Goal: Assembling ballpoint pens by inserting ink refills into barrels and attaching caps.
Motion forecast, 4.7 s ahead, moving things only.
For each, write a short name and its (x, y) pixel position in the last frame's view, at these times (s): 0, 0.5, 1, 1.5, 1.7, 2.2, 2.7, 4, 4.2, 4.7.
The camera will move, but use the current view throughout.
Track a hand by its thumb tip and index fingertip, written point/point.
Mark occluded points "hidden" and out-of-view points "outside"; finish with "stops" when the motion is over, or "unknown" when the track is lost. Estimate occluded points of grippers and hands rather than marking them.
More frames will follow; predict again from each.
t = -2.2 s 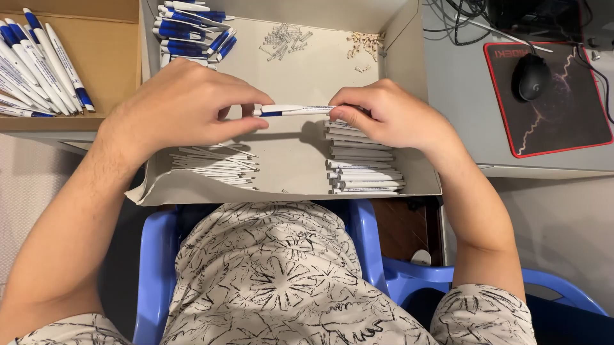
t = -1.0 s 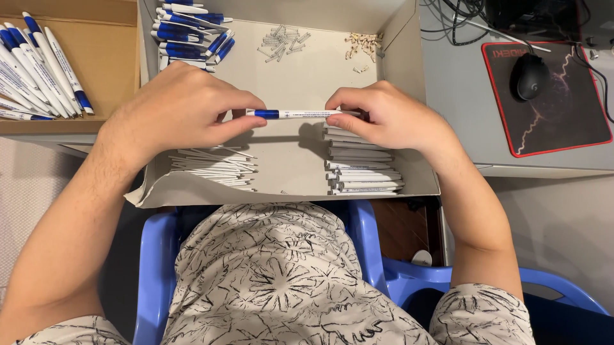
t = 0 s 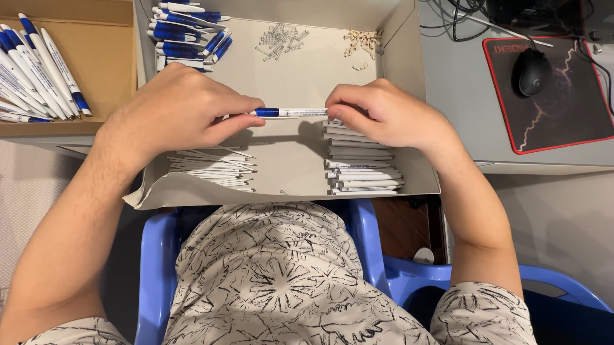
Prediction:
blue pen cap with white clip: (264, 112) (264, 113) (264, 115) (266, 121) (265, 126) (265, 118) stops
left hand: (254, 115)/(247, 119) (255, 117)/(247, 120) (255, 119)/(252, 120) (257, 125)/(246, 132) (257, 130)/(246, 138) (255, 120)/(242, 131) (252, 120)/(238, 130) (255, 121)/(260, 117) stops
right hand: (334, 110)/(333, 116) (338, 103)/(334, 115) (332, 119)/(336, 114) (333, 118)/(331, 124) (333, 125)/(332, 130) (338, 113)/(336, 117) (342, 121)/(343, 119) (338, 117)/(342, 110) (340, 110)/(340, 116) (339, 112)/(336, 117)

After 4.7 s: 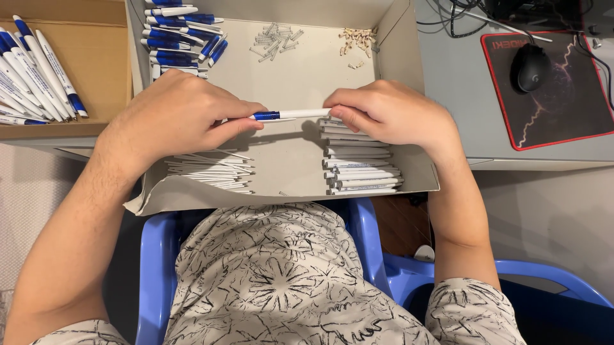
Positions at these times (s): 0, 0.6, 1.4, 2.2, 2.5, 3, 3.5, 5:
white pen barrel: (319, 112) (319, 113) (322, 113) (322, 110) (322, 110) (325, 105) (326, 101) (321, 119)
blue pen cap with white clip: (265, 116) (266, 116) (266, 115) (266, 110) (265, 111) (264, 95) (242, 67) hidden
left hand: (252, 121)/(260, 116) (253, 121)/(262, 115) (255, 120)/(252, 124) (253, 113)/(252, 107) (251, 109)/(228, 129) (243, 96)/(249, 89) (226, 66)/(237, 62) (228, 43)/(217, 47)
right hand: (336, 110)/(333, 116) (336, 113)/(333, 116) (336, 118)/(334, 110) (337, 115)/(333, 108) (336, 114)/(334, 107) (338, 110)/(335, 105) (339, 106)/(337, 104) (338, 118)/(331, 119)

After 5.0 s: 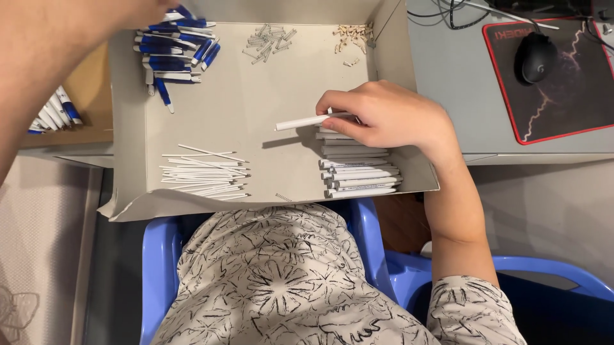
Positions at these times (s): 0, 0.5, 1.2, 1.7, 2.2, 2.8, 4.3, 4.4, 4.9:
white pen barrel: (314, 121) (313, 116) (315, 117) (316, 116) (318, 111) (320, 103) (317, 115) (318, 115) (324, 116)
thin white ink refill: hidden hidden (277, 125) (275, 127) (244, 124) (238, 102) (213, 108) (206, 129) hidden
small metal spring: hidden hidden hidden hidden (276, 121) (271, 90) hidden hidden hidden
left hand: (217, 47)/(207, 51) (214, 86)/(215, 69) (261, 128)/(267, 130) (215, 130)/(225, 137) (178, 122)/(186, 132) (173, 120)/(181, 117) (166, 100)/(168, 106) (171, 117)/(164, 133) (236, 170)/(226, 150)
right hand: (331, 119)/(325, 120) (329, 116)/(325, 115) (329, 112)/(320, 116) (331, 109)/(326, 116) (332, 109)/(332, 111) (332, 103)/(331, 107) (333, 114)/(331, 115) (332, 114)/(331, 116) (335, 110)/(333, 116)

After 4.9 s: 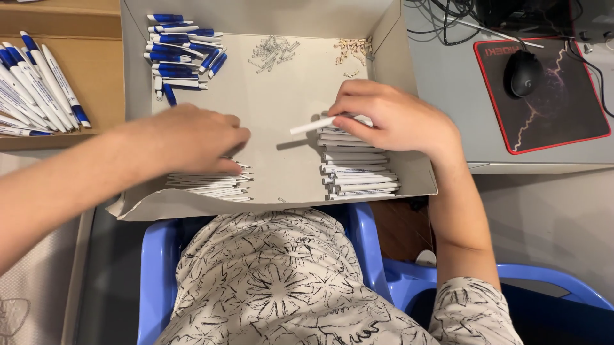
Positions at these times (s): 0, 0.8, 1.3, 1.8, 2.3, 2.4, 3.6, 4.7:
white pen barrel: (326, 123) (360, 166) (357, 161) hidden hidden hidden hidden hidden
white ballpoint pen with blue cap: (65, 85) (65, 85) (65, 85) (65, 81) (63, 80) (47, 70) (295, 113) (300, 113)
left hand: (239, 173)/(229, 155) (189, 165)/(180, 175) (13, 44)/(28, 27) (78, 109)/(88, 88) (87, 102)/(87, 90) (87, 91)/(87, 78) (255, 124)/(259, 108) (252, 132)/(258, 116)
right hand: (337, 117)/(335, 123) (368, 170)/(372, 165) (356, 163)/(359, 156) (350, 154)/(351, 146) (348, 152)/(354, 146) (349, 151)/(353, 145) (321, 114)/(316, 117) (319, 112)/(312, 117)

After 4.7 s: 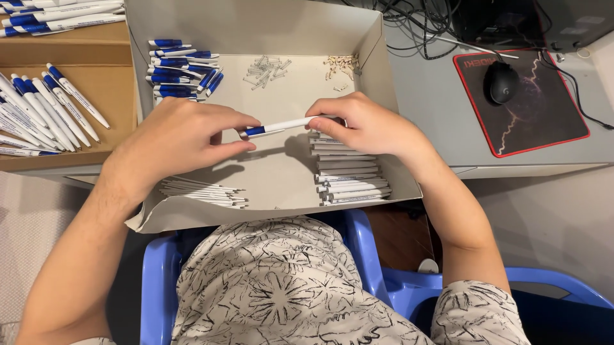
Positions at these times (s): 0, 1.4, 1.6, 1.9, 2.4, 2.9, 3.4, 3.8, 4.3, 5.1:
white ballpoint pen with blue cap: (293, 125) (291, 132) stops
left hand: (249, 144)/(254, 129) (249, 143)/(256, 132) (250, 143)/(253, 137) (250, 145)/(247, 147) (256, 152)/(262, 136) (252, 142)/(254, 140) (256, 150)/(259, 135) (252, 144)/(250, 144) stops
right hand: (311, 123)/(305, 129) (315, 128)/(326, 145) (314, 131)/(328, 144) (313, 137)/(323, 148) (312, 133)/(326, 145) (313, 131)/(323, 144) (314, 130)/(324, 145) (312, 136)/(314, 143) (311, 137)/(312, 140) (311, 141)/(314, 136)

